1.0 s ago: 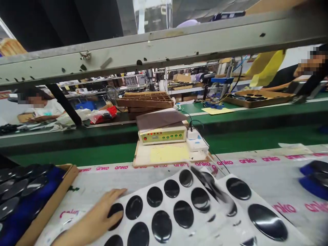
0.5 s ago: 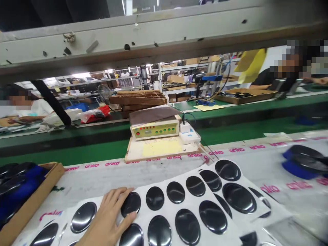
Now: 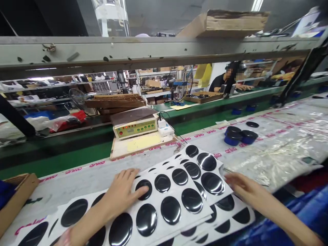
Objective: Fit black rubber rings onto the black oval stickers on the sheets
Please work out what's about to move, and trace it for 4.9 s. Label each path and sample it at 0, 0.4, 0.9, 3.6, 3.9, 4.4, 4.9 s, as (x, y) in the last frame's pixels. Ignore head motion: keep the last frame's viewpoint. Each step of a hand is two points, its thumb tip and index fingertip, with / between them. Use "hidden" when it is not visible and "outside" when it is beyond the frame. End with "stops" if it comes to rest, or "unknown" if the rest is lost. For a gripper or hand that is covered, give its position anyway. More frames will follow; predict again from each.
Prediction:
white sheet of black oval stickers: (134, 208) (125, 216) (137, 208) (139, 214) (126, 217) (122, 223) (122, 223)
white sheet of black oval stickers: (192, 181) (192, 181) (197, 195) (152, 179) stops
left hand: (144, 187)/(139, 171) (158, 189)/(154, 174) (153, 194)/(148, 183) (60, 245)/(50, 245) (163, 220)/(161, 198) (183, 214)/(179, 195) (179, 218)/(186, 212)
right hand: (224, 174)/(223, 172) (220, 161)/(220, 156) (199, 172)/(199, 170) unknown

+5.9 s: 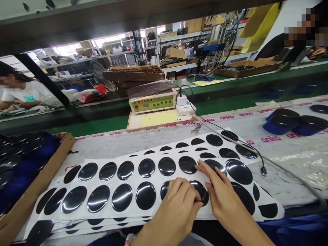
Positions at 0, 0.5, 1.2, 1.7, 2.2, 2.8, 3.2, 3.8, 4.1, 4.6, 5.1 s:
white sheet of black oval stickers: (135, 183) (135, 183) (141, 190) (140, 189) (136, 183) (136, 185) (143, 184) (146, 185) (146, 182) (154, 182) (155, 181)
bunch of thin black rubber rings: hidden (182, 171) (187, 167) (160, 153) (184, 191) (167, 195) (175, 171) (180, 171) (150, 165) (165, 199) (163, 171)
left hand: (198, 206)/(201, 206) (189, 164)/(196, 158) (190, 162)/(192, 165) (175, 142)/(173, 144) (181, 184)/(189, 183) (169, 185)/(160, 191) (184, 165)/(193, 157) (185, 165)/(190, 166) (164, 160)/(160, 164) (163, 185)/(173, 188) (159, 163)/(175, 154)
right hand: (209, 182)/(200, 161) (208, 180)/(202, 159) (209, 183)/(202, 160) (188, 189)/(189, 167) (197, 182)/(196, 165) (198, 181)/(195, 165) (209, 180)/(197, 159) (207, 178)/(195, 157) (207, 177)/(196, 157) (187, 171)/(182, 159) (185, 170)/(177, 158)

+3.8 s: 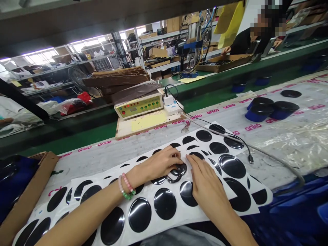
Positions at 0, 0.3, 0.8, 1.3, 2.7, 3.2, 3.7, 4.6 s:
white sheet of black oval stickers: (141, 195) (141, 191) (149, 190) (150, 188) (154, 186) (156, 179) (155, 189) (162, 190)
bunch of thin black rubber rings: (174, 173) (141, 174) (162, 207) (156, 177) (158, 171) (127, 172) (142, 215) (122, 224)
left hand: (178, 166)/(183, 166) (155, 166)/(151, 172) (158, 192)/(169, 193) (151, 169)/(166, 157) (158, 165)/(160, 165) (136, 163)/(142, 157) (140, 195)/(152, 197) (131, 201)/(119, 213)
right hand: (200, 176)/(187, 157) (201, 175)/(188, 157) (181, 172)/(175, 160) (179, 171)/(170, 160) (182, 172)/(175, 163) (177, 177)/(165, 166) (161, 193)/(157, 173) (168, 197)/(160, 177)

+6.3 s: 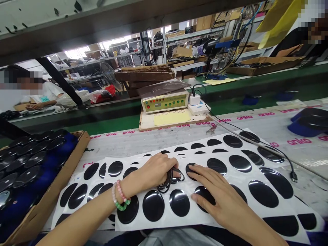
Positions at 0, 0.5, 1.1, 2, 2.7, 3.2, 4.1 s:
bunch of thin black rubber rings: (168, 180) (139, 196) (153, 209) (147, 179) (151, 183) (138, 182) (133, 172)
left hand: (180, 174)/(177, 171) (154, 179)/(143, 181) (147, 196)/(165, 186) (152, 167)/(160, 164) (147, 170)/(167, 161) (134, 176)/(137, 179) (138, 164)/(136, 167)
right hand: (194, 193)/(187, 175) (192, 194)/(186, 175) (173, 207)/(165, 180) (173, 205)/(166, 184) (173, 205)/(165, 185) (173, 206)/(164, 186) (162, 188)/(159, 174)

